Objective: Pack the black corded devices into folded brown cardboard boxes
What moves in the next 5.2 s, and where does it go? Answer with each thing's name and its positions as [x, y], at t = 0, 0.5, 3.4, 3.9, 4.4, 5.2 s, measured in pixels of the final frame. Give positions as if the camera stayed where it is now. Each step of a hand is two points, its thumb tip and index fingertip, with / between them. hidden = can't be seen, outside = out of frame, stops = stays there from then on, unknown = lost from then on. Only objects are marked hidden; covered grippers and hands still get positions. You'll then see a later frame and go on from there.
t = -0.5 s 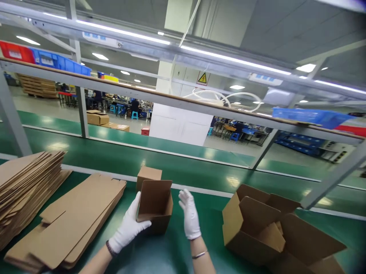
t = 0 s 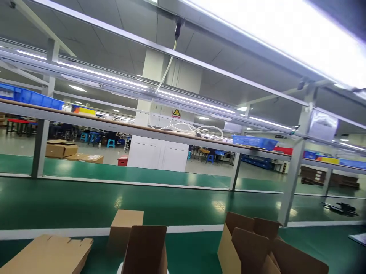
open brown cardboard box: [146, 253] [147, 270] outside [138, 255] outside [144, 261]
left hand: [157, 260]/[157, 233] outside/[132, 263] unknown
right hand: [169, 241]/[165, 237] [149, 253]/[146, 251] [164, 270]/[157, 265] [165, 269]/[159, 263] [163, 271]/[155, 272] outside/[159, 270]

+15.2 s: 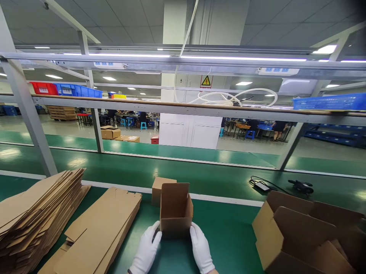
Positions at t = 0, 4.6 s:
open brown cardboard box: [176, 211] [154, 224]
black plastic device: [301, 186] [181, 236]
black power adapter with cord: [262, 186] [197, 268]
left hand: [159, 232]/[160, 223] [187, 262]/[169, 218]
right hand: [192, 227]/[188, 223] [178, 250]/[178, 223]

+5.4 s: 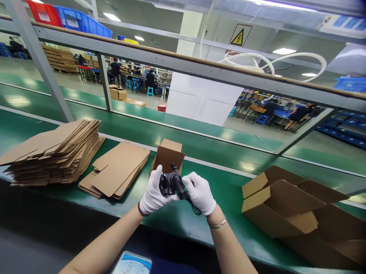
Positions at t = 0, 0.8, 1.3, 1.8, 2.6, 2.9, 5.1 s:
open brown cardboard box: [168, 167] [167, 175] [168, 180] stops
small closed cardboard box: [171, 145] [171, 145] [171, 145] [174, 142] [169, 130] stops
black plastic device: [172, 184] [168, 171] [169, 178] [169, 182] stops
black power adapter with cord: [194, 199] [197, 199] [197, 199] [200, 195] [228, 168] [230, 163] [172, 184]
left hand: [178, 197]/[159, 167] [163, 170]/[158, 155] [154, 166]/[152, 154] [171, 149]/[180, 136] [230, 181]/[228, 163] [225, 158]/[216, 153] [167, 193]/[171, 188]
right hand: [180, 180]/[184, 184] [166, 165]/[164, 163] [167, 175]/[168, 177] [198, 190]/[199, 186] [223, 177]/[235, 158] [224, 171]/[222, 162] [171, 177]/[171, 177]

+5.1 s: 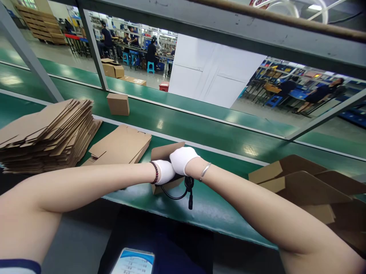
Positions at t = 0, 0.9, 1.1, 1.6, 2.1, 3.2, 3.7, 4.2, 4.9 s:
open brown cardboard box: [168, 169] [168, 169] [168, 169] [161, 169] [158, 167] [154, 163] [154, 163] [152, 161] [177, 156]
black power adapter with cord: [176, 175] [171, 182] [168, 182] [163, 179] [162, 177] [154, 165] [153, 169] [151, 166] [177, 159]
left hand: [171, 182]/[175, 177] [159, 198]/[154, 197] [158, 203]/[152, 199] [150, 185]/[148, 189] [155, 187]/[152, 185] [149, 172]/[149, 170] [145, 168]/[143, 172] [145, 167]/[145, 169] [169, 168]/[173, 166]

